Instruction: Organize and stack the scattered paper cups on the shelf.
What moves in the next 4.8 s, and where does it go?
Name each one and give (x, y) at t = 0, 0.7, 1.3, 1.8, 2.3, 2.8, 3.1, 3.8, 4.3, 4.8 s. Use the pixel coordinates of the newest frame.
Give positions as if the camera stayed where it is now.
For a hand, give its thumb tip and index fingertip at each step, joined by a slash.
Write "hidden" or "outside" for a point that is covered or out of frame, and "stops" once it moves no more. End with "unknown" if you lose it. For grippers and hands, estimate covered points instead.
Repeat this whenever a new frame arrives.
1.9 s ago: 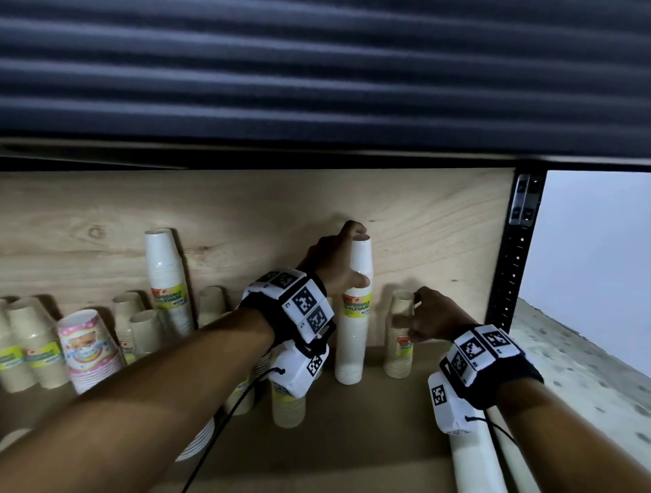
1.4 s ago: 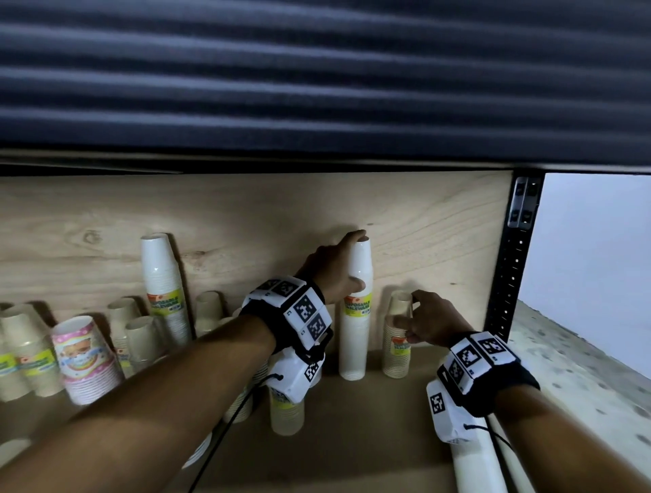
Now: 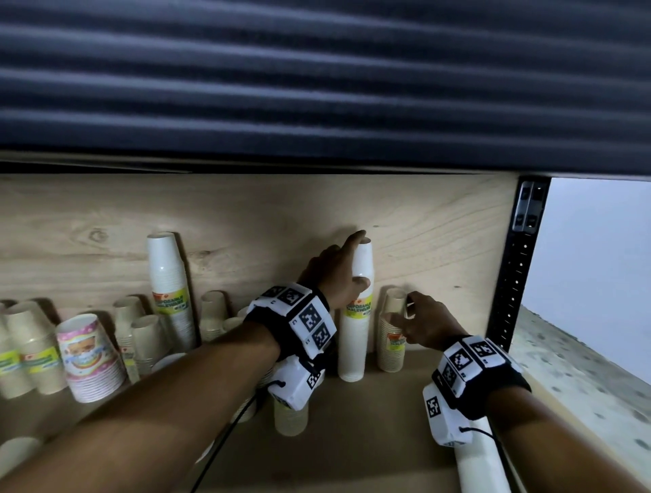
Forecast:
tall white paper cup stack: (356, 311) (339, 314) stops
short tan paper cup stack: (392, 330) (390, 353) stops
tall white paper cup stack: (480, 462) (480, 462) (477, 452) (438, 427) (422, 414) (383, 351) (352, 342) stops
tall white paper cup stack: (524, 468) (524, 468) (536, 472) (547, 480) (536, 452) (482, 372) (438, 349) (415, 333) stops
left hand: (368, 281)/(364, 235) (439, 318)/(415, 292) outside/(477, 453) outside/(409, 423) (410, 468)/(390, 395) (402, 306)/(362, 298) (379, 286)/(349, 256) (387, 307)/(357, 258) (383, 307)/(352, 259) (384, 305)/(348, 258)
right hand: (384, 316)/(400, 307) (460, 351)/(478, 341) (510, 465)/(547, 473) (512, 457)/(550, 442) (516, 441)/(539, 418) (470, 395)/(489, 374) (432, 374)/(444, 343) (395, 370)/(416, 338) (393, 369)/(411, 339) (394, 366)/(413, 343)

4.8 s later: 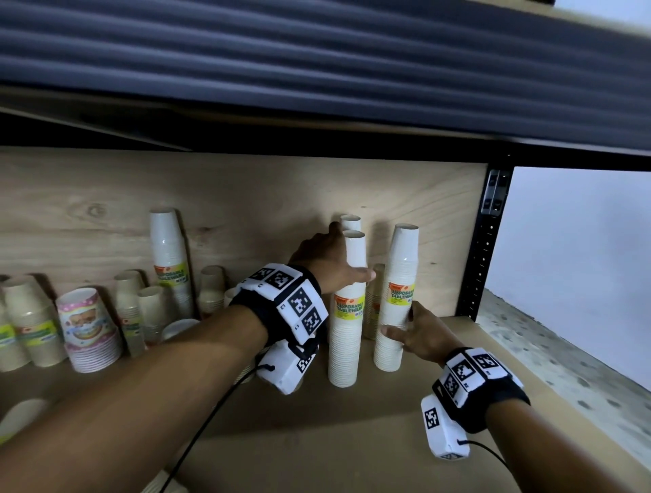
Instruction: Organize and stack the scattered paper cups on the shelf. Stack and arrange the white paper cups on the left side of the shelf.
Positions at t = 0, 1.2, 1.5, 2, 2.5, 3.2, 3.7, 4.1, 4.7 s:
tall white paper cup stack: (397, 298) (350, 328) (350, 328) (350, 328) (350, 328) (350, 328) (350, 328) (350, 328) hidden
short tan paper cup stack: outside outside outside outside (45, 419) (66, 386) (46, 386) (64, 378) (82, 378)
left hand: (374, 272)/(342, 233) (182, 387)/(163, 385) (6, 471)/outside outside outside (35, 348)/(56, 312) (22, 351)/(54, 312) (27, 350)/(62, 306) (41, 348)/(62, 306)
right hand: (379, 330)/(395, 311) (299, 406)/(317, 410) outside/(178, 480) outside/(128, 442) (56, 412)/(83, 368) (60, 368)/(99, 318) (46, 359)/(89, 316) (66, 358)/(85, 313) (76, 356)/(111, 309)

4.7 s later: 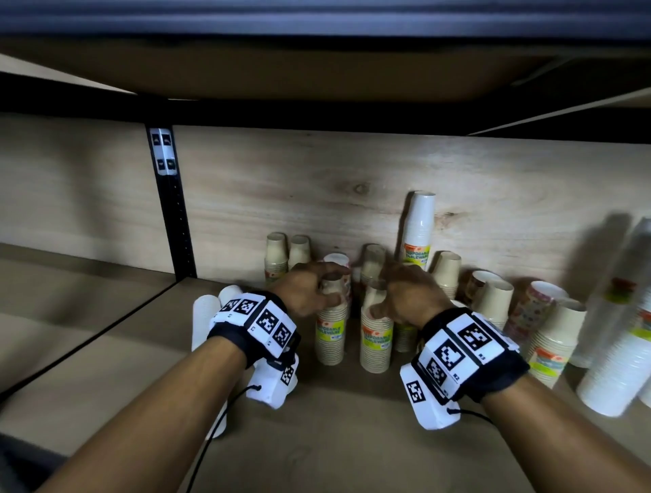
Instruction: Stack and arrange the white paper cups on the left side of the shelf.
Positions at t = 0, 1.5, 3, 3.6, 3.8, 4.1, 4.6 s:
short tan paper cup stack: (331, 323) (329, 298) stops
short tan paper cup stack: (376, 330) (375, 300) stops
tall white paper cup stack: (206, 356) (153, 336) (198, 264) (197, 269) (192, 267) (189, 264) (189, 261)
tall white paper cup stack: (234, 300) (254, 317) (250, 270) (245, 271) (243, 272) (237, 273) (232, 272)
left hand: (339, 298)/(346, 267) (153, 355)/(130, 312) (225, 241)/(196, 217) (216, 283)/(199, 239) (216, 294)/(196, 245) (204, 297)/(191, 249) (200, 289)/(191, 250)
right hand: (367, 311)/(383, 276) (262, 336)/(285, 308) (229, 254)/(243, 243) (227, 288)/(247, 259) (228, 305)/(241, 273) (219, 303)/(238, 278) (211, 299)/(226, 277)

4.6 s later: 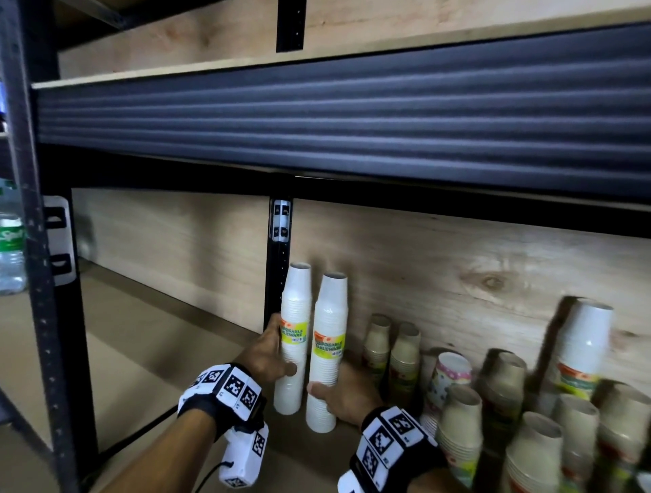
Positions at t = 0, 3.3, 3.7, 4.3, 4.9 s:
tall white paper cup stack: (293, 338) (335, 413) stops
tall white paper cup stack: (327, 352) (391, 415) stops
short tan paper cup stack: (376, 351) hidden hidden (390, 320) (537, 449)
short tan paper cup stack: (405, 363) hidden hidden (442, 329) (650, 491)

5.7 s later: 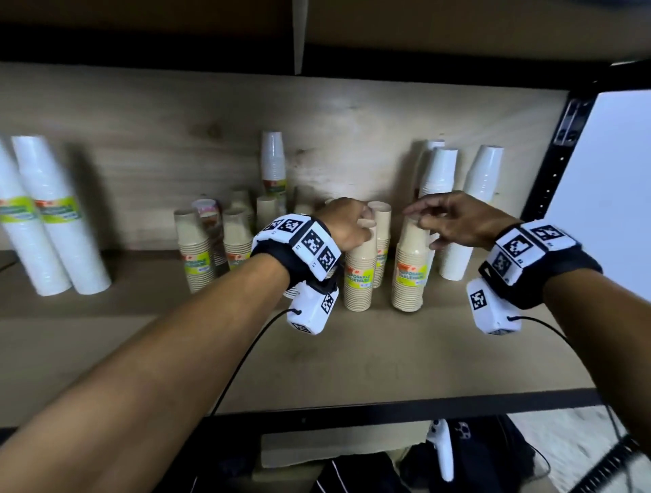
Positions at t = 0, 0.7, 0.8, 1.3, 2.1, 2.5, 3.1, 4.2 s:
tall white paper cup stack: (434, 203) (434, 203) (434, 203) (434, 203) (444, 207) (447, 184) (352, 134) (120, 107)
tall white paper cup stack: (473, 208) (473, 208) (473, 208) (473, 208) (485, 201) (501, 180) (449, 133) (255, 121)
short tan paper cup stack: (359, 266) (383, 270) stops
short tan paper cup stack: (411, 265) (432, 275) stops
left hand: (369, 233)/(370, 223) (394, 249)/(394, 225) (397, 249)/(396, 225) (429, 185)/(404, 189) (458, 190)/(436, 174) (456, 156)/(438, 139) (341, 95)/(333, 97) (84, 33)/(83, 55)
right hand: (418, 220)/(401, 215) (432, 246)/(424, 230) (432, 247)/(423, 229) (476, 172)/(485, 184) (458, 192)/(470, 192) (474, 172)/(491, 163) (414, 138)/(417, 94) (235, 117)/(244, 61)

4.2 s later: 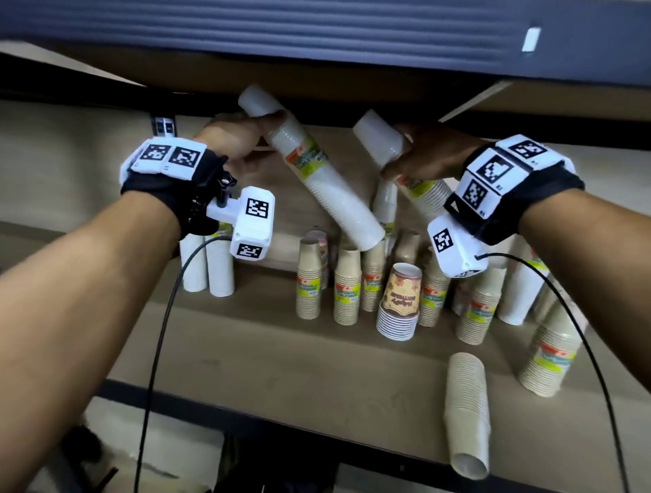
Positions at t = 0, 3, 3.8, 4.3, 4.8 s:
tall white paper cup stack: (310, 165) (264, 207) (236, 178) stops
tall white paper cup stack: (415, 183) (288, 220) (288, 170) stops
tall white paper cup stack: (193, 254) (193, 254) (193, 254) (184, 216) (201, 218)
tall white paper cup stack: (220, 256) (220, 256) (220, 256) (230, 245) (243, 249)
left hand: (293, 111)/(278, 122) (276, 191)/(263, 176) (242, 138)/(241, 126) (197, 215)/(173, 187) (218, 218)/(206, 205)
right hand: (383, 173)/(394, 127) (277, 193)/(293, 187) (271, 166)/(287, 177) (208, 213)/(240, 195) (220, 210)/(240, 190)

